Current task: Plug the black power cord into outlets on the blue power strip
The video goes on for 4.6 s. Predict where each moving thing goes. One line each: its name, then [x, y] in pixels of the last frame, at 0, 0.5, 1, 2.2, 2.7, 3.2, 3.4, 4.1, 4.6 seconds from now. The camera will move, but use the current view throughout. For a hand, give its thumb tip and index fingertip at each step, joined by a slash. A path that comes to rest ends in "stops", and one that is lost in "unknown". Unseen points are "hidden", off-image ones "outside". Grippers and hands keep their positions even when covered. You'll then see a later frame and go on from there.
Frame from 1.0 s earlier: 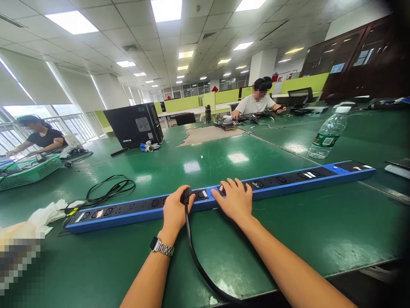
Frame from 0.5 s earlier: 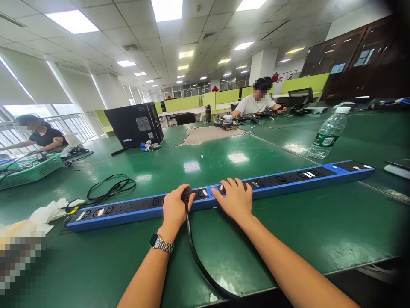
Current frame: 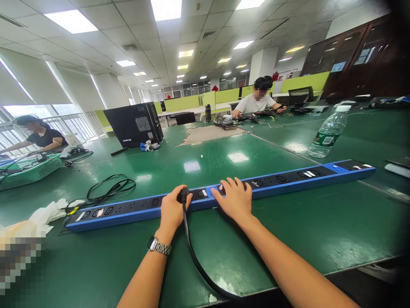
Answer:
left hand: [190, 194]/[187, 188] [190, 193]/[186, 188] [190, 194]/[187, 189] [191, 192]/[187, 185] [196, 193]/[194, 186] [193, 192]/[190, 185] [192, 191]/[189, 184] [199, 193]/[198, 186] [200, 193]/[199, 187]

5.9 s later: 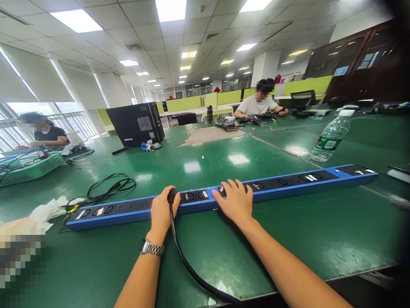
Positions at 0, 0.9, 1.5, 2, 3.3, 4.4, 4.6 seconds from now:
black power cord: [181, 255] [218, 250] [234, 245] [286, 240] [286, 237] [303, 233] [309, 234]
left hand: [178, 194]/[176, 190] [207, 193]/[206, 184] [210, 196]/[209, 186] [218, 199]/[218, 190] [215, 200]/[219, 195] stops
right hand: [215, 190]/[222, 184] [219, 188]/[221, 184] [209, 189]/[212, 191] [242, 179]/[244, 182] [241, 184]/[245, 188] [243, 185]/[244, 187] [245, 184]/[245, 186]

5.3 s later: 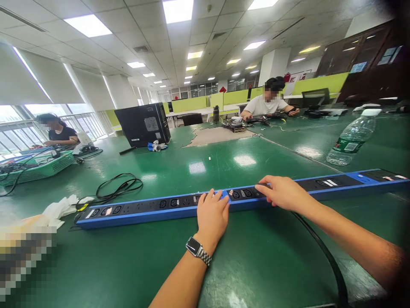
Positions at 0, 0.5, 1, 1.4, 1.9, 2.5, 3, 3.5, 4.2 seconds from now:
black power cord: [324, 246] [321, 247] [322, 246] [327, 247] [314, 250] [312, 252] [318, 248] [319, 248] [314, 241]
right hand: [258, 186]/[260, 188] [256, 186]/[261, 192] [260, 185]/[265, 186] [258, 189]/[261, 193] [246, 191]/[249, 191] [251, 188]/[256, 189] [251, 188]/[256, 190] [252, 188]/[257, 191] [254, 185]/[260, 187]

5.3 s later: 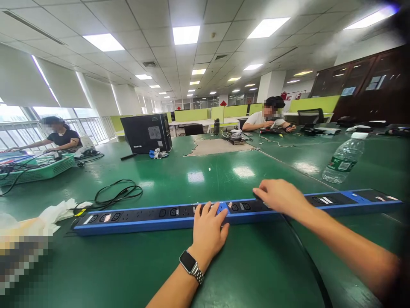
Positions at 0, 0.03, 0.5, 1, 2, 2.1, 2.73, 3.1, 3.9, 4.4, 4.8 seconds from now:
black power cord: [306, 252] [308, 251] [262, 252] [249, 257] [190, 269] [189, 270] [194, 272] [189, 271] stops
left hand: [227, 223]/[228, 210] [227, 222]/[228, 210] [221, 217]/[219, 201] [222, 209]/[225, 199] [188, 208]/[188, 202] [190, 209]/[190, 202] [192, 204]/[189, 200] [191, 207]/[187, 201] stops
right hand: [255, 187]/[260, 194] [253, 186]/[258, 192] [223, 200]/[226, 207] [239, 196]/[236, 190] [244, 200]/[243, 197] stops

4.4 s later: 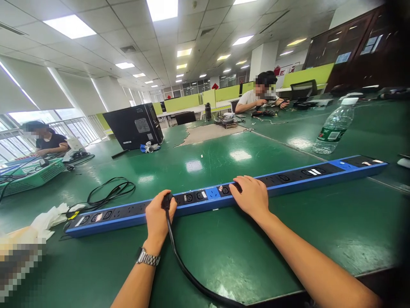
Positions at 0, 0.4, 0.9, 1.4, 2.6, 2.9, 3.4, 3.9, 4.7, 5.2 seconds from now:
black power cord: [179, 259] [178, 260] [182, 260] [183, 257] [217, 255] [217, 254] [226, 255] stops
left hand: [174, 198]/[172, 193] [176, 199]/[174, 194] [180, 201]/[179, 193] [176, 196]/[174, 190] [212, 194]/[211, 185] [212, 194]/[210, 186] [217, 193]/[215, 185] [211, 193]/[208, 187] [215, 194]/[212, 187] [218, 191]/[216, 183]

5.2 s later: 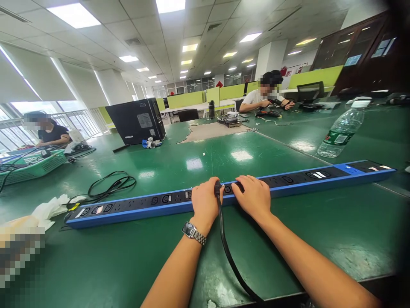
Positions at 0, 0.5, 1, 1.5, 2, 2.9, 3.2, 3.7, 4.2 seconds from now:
black power cord: [227, 250] [234, 250] [234, 247] [281, 242] [300, 242] [298, 237] [291, 234] [255, 242] [241, 245]
left hand: [220, 188]/[218, 181] [219, 191]/[216, 183] [211, 195]/[205, 175] [218, 195]/[217, 193] [222, 204]/[218, 192] [223, 212]/[219, 193] [221, 211]/[219, 193] [216, 207]/[217, 200] [214, 195]/[213, 181]
right hand: [235, 183]/[235, 180] [234, 183]/[234, 180] [215, 182]/[220, 185] [242, 175]/[243, 175] [247, 182]/[248, 181] [245, 182]/[246, 184] [248, 164]/[250, 169] [214, 183]/[215, 187] [212, 183]/[213, 186]

